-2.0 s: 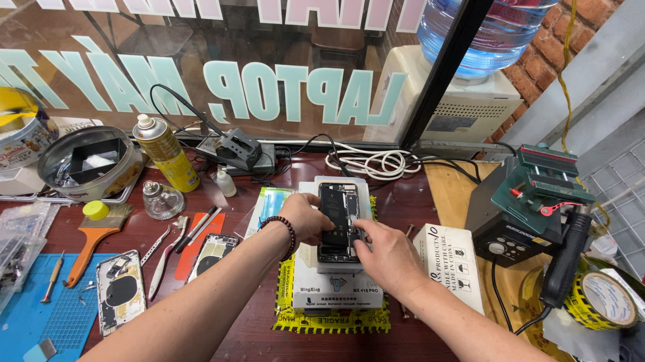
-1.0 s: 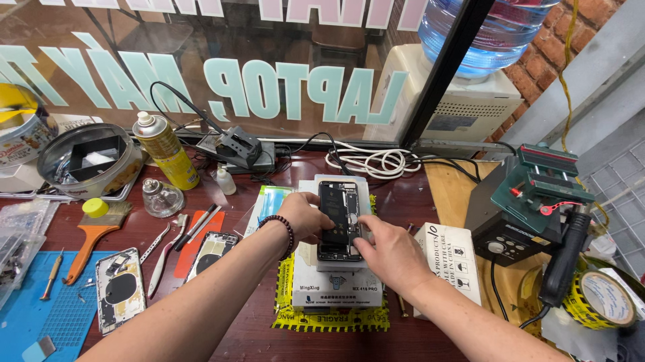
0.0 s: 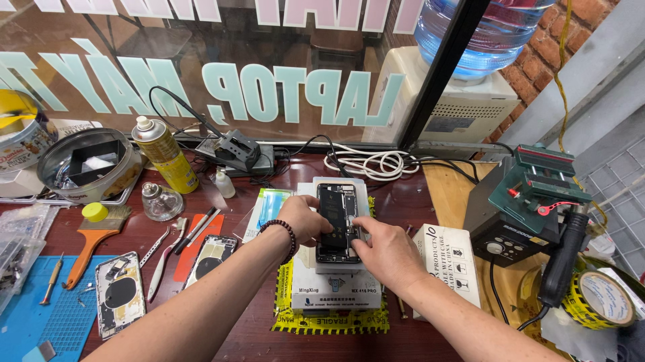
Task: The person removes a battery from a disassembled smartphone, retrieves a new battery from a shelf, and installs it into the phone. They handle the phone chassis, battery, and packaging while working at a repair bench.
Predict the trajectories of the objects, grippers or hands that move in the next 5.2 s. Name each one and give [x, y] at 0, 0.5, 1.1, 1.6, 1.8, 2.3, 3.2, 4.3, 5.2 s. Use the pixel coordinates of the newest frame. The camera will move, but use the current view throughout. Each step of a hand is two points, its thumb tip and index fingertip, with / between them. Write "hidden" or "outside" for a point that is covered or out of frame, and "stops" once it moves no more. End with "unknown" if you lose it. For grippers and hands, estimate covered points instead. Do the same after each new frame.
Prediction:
left hand: [330, 228]/[325, 210] [331, 227]/[325, 211] [331, 229]/[325, 211] [332, 228]/[325, 211] [332, 227]/[324, 211] [329, 226]/[322, 207] [327, 228]/[315, 205] [368, 220]/[368, 208] [465, 273]/[424, 237]
right hand: [355, 243]/[353, 225] [359, 238]/[356, 224] [360, 243]/[351, 231] [357, 244]/[350, 233] [361, 240]/[354, 223] [367, 230]/[365, 210] [352, 229]/[347, 205] [414, 276]/[460, 235] [463, 295]/[459, 274]

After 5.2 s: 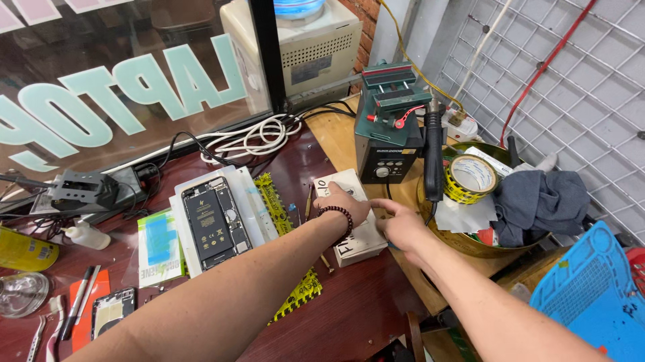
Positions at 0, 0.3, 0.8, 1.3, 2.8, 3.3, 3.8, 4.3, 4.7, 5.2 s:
white cardboard box with black lettering: [350, 219] [353, 218] [351, 221] [334, 224] [331, 245] stops
white screen sleeve with blue print: hidden hidden hidden hidden [353, 167] [329, 145] [322, 137] [324, 141] [316, 136] [339, 135]
left hand: [373, 205]/[331, 188] [377, 198]/[319, 179] [340, 187]/[330, 184] [301, 191]/[292, 160] [333, 159]/[337, 153] [344, 144]/[327, 133] [352, 174]/[312, 109] [351, 171]/[306, 103] [356, 169]/[311, 100] [358, 164]/[313, 98]
right hand: [377, 225]/[369, 207] [380, 216]/[373, 200] [362, 222]/[368, 210] [356, 246]/[360, 231] [386, 187]/[372, 179] [353, 190]/[356, 170] [352, 116]/[346, 99] [328, 140]/[334, 129] [327, 141]/[328, 135] [352, 115]/[353, 119]

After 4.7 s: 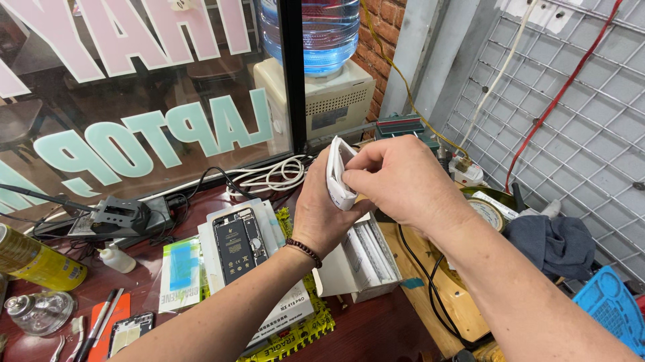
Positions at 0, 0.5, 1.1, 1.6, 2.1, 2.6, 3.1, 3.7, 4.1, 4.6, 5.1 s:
white cardboard box with black lettering: [363, 259] [363, 259] [363, 259] [363, 259] [363, 259] [363, 259] [363, 259] [356, 261] [351, 257] [347, 248] [345, 255]
white screen sleeve with blue print: [341, 175] [359, 175] [356, 178] [362, 180] [375, 194] [365, 197] [361, 177] [379, 236] [348, 228] hidden hidden
white-framed phone screen: hidden [367, 151] [373, 149] [382, 148] [392, 137] [385, 135] hidden hidden hidden hidden hidden
left hand: [374, 205]/[337, 145] [375, 201]/[338, 143] [371, 203]/[332, 148] [374, 204]/[338, 152] [380, 229]/[355, 175] [354, 201]/[362, 194] [353, 175]/[363, 173] [348, 239]/[354, 232] [337, 215]/[338, 198] [326, 213]/[328, 202] [328, 220]/[317, 204]
right hand: [352, 179]/[352, 175] [373, 158]/[373, 161] [381, 143]/[381, 148] [395, 130]/[391, 138] [411, 115]/[412, 118] [400, 134]/[395, 120] [376, 166]/[378, 147] [381, 231]/[391, 224] [356, 243]/[359, 234] [360, 256]/[365, 253] [377, 231]/[382, 229]

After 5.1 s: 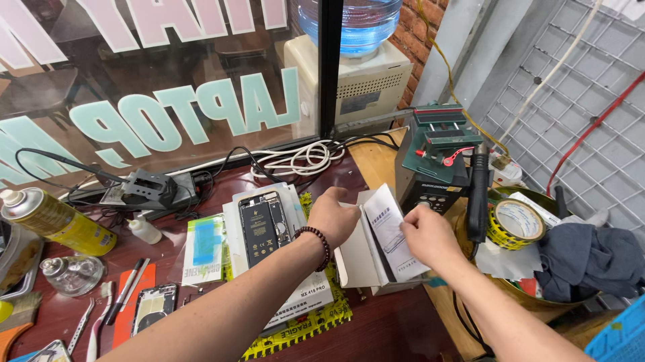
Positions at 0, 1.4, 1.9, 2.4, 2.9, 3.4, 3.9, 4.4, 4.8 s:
white cardboard box with black lettering: [373, 249] [378, 256] [387, 254] [393, 257] stops
white screen sleeve with blue print: [394, 233] [416, 238] [417, 212] [406, 206] [391, 188] [393, 189] [390, 185] [393, 186] [387, 177]
left hand: [353, 210]/[342, 192] [356, 242]/[365, 238] [359, 232]/[369, 229] [417, 242]/[396, 201] [416, 226]/[393, 177] [416, 220]/[380, 165] [415, 218]/[380, 162] [417, 220]/[384, 165] [407, 198]/[383, 169]
right hand: [402, 225]/[407, 223] [425, 224]/[429, 225] [434, 221]/[439, 223] [422, 236]/[428, 233] [421, 213]/[421, 193] [417, 190]/[419, 183] [407, 186]/[414, 175] [407, 190]/[412, 168] [413, 191]/[409, 157]

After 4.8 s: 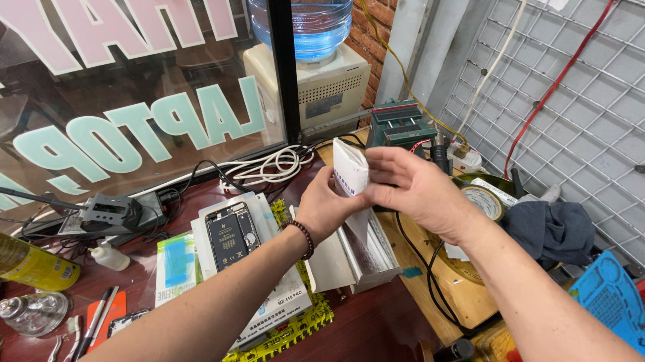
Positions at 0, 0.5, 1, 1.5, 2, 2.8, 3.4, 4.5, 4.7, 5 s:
white cardboard box with black lettering: [361, 253] [361, 253] [354, 245] [348, 237] [354, 243] stops
white screen sleeve with blue print: [351, 177] [401, 197] [372, 229] [350, 222] hidden hidden hidden hidden hidden hidden
bubble-wrapped red and black part: hidden hidden hidden hidden [355, 237] [369, 236] [368, 235] hidden hidden hidden
white screen sleeve with blue print: hidden hidden hidden hidden hidden hidden hidden [357, 219] [375, 231] [375, 231]
left hand: [372, 195]/[349, 169] [357, 196]/[361, 204] [332, 215]/[343, 200] [333, 211]/[340, 191] [340, 236]/[349, 229] [329, 236]/[349, 228] [332, 235]/[348, 226] [358, 222]/[349, 245] [354, 238]/[357, 235] [346, 240]/[354, 235]
right hand: [374, 187]/[369, 155] [390, 216]/[391, 205] [374, 246]/[376, 237] [353, 251]/[357, 241] [365, 250]/[369, 247] [382, 234]/[380, 237] [384, 233]/[381, 236] [370, 239]/[376, 239] [390, 230]/[389, 231] [393, 229]/[390, 229]

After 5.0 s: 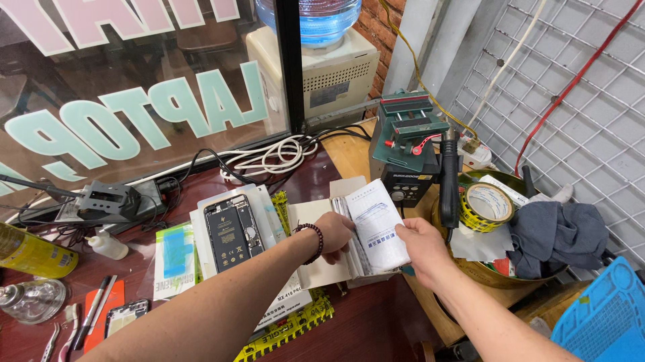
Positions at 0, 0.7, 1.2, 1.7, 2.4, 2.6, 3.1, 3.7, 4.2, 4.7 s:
white packet with phone picture: hidden [352, 229] [356, 228] [377, 228] [379, 228] [379, 228] hidden hidden hidden hidden
bubble-wrapped white phone screen: hidden hidden hidden hidden hidden hidden hidden [372, 222] [388, 224] [371, 228]
left hand: [348, 234]/[356, 229] [353, 229]/[351, 239] [356, 230]/[352, 240] [359, 232]/[352, 237] [362, 235]/[353, 238] [360, 235]/[354, 239] [365, 229]/[361, 214] [365, 238]/[368, 237] [364, 243]/[366, 238] [344, 229]/[345, 225]
right hand: [396, 225]/[394, 225] [380, 239]/[376, 234] [375, 253]/[377, 246] [395, 237]/[396, 239] [401, 236]/[399, 237] [400, 235]/[398, 237] [389, 257]/[378, 247] [381, 241]/[382, 236] [407, 225]/[408, 226] [376, 229]/[379, 222]

